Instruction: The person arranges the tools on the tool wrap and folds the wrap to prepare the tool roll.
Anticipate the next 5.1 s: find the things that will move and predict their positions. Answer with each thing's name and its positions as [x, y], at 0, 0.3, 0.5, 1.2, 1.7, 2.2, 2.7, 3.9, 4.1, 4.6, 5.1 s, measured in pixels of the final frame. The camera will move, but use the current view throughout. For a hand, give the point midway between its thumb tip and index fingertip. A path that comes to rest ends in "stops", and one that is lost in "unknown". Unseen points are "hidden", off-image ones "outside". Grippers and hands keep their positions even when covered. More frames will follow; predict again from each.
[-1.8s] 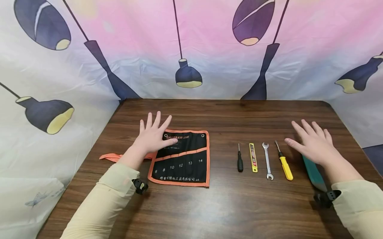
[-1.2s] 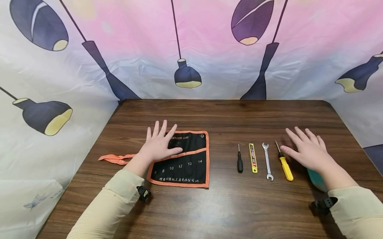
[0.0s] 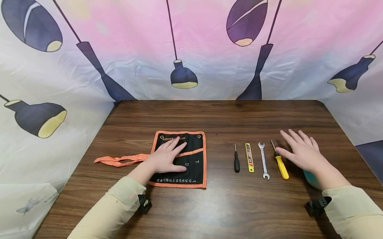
black tool wrap with orange trim: [178, 159] [178, 159] [178, 159] [178, 158] [176, 157] [176, 158] [176, 158] [172, 155] [171, 156] [172, 153] [174, 151]
left hand: [181, 155] [180, 156] [179, 156] [178, 157] [176, 150] [176, 151] [177, 156] [174, 148] stops

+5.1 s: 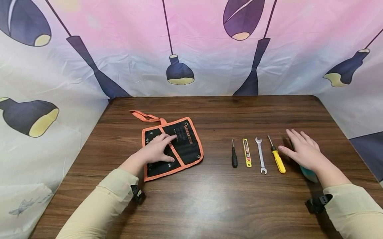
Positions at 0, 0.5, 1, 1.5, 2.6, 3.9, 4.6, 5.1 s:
teal utility knife: [306, 171] [306, 171] [306, 171] [306, 171] [305, 162] [297, 151] [283, 143] [275, 137]
left hand: [171, 148] [168, 149] [168, 147] [171, 153] [171, 162] [171, 168] stops

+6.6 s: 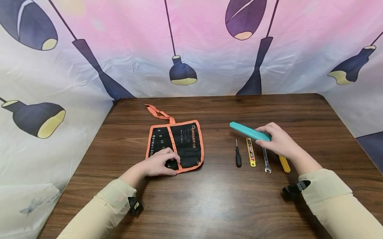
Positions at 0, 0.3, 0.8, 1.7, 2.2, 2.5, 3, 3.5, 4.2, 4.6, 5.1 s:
teal utility knife: [251, 133] [241, 135] [223, 144] [210, 156] [205, 159] [202, 161] [198, 162] [196, 163] [197, 162] [196, 163] [194, 163]
right hand: [252, 137] [242, 139] [224, 146] [210, 157] [206, 160] [203, 161] [197, 163] [194, 164] [209, 160] [208, 160] [201, 161]

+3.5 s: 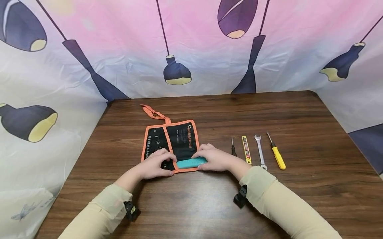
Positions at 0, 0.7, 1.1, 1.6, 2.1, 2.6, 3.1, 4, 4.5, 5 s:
teal utility knife: [192, 163] [193, 162] [193, 162] [190, 163] [188, 162] [186, 163] [184, 163] [182, 163] stops
right hand: [190, 164] [205, 159] [204, 159] [198, 160] [193, 161] [187, 162] [184, 162] [179, 163] [178, 164] [175, 165]

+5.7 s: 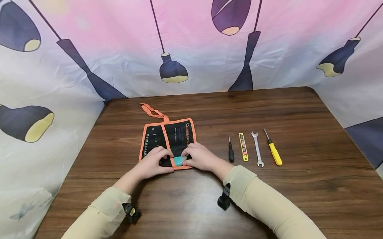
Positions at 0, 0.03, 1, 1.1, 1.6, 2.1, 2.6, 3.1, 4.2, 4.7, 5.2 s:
right hand: [177, 161] [177, 161] [178, 156] [181, 154] [198, 143] [216, 134] [237, 133] [253, 136] [267, 146] [269, 151] [273, 151]

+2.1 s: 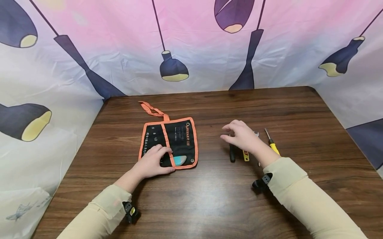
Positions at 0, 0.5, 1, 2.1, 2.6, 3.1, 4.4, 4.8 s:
yellow-handled screwdriver: [274, 147] [274, 147] [274, 147] [274, 150] [274, 150] [275, 147] [249, 134] [242, 134]
right hand: [217, 134] [238, 132] [254, 136] [268, 146] [270, 151] [274, 151] [251, 137] [242, 138]

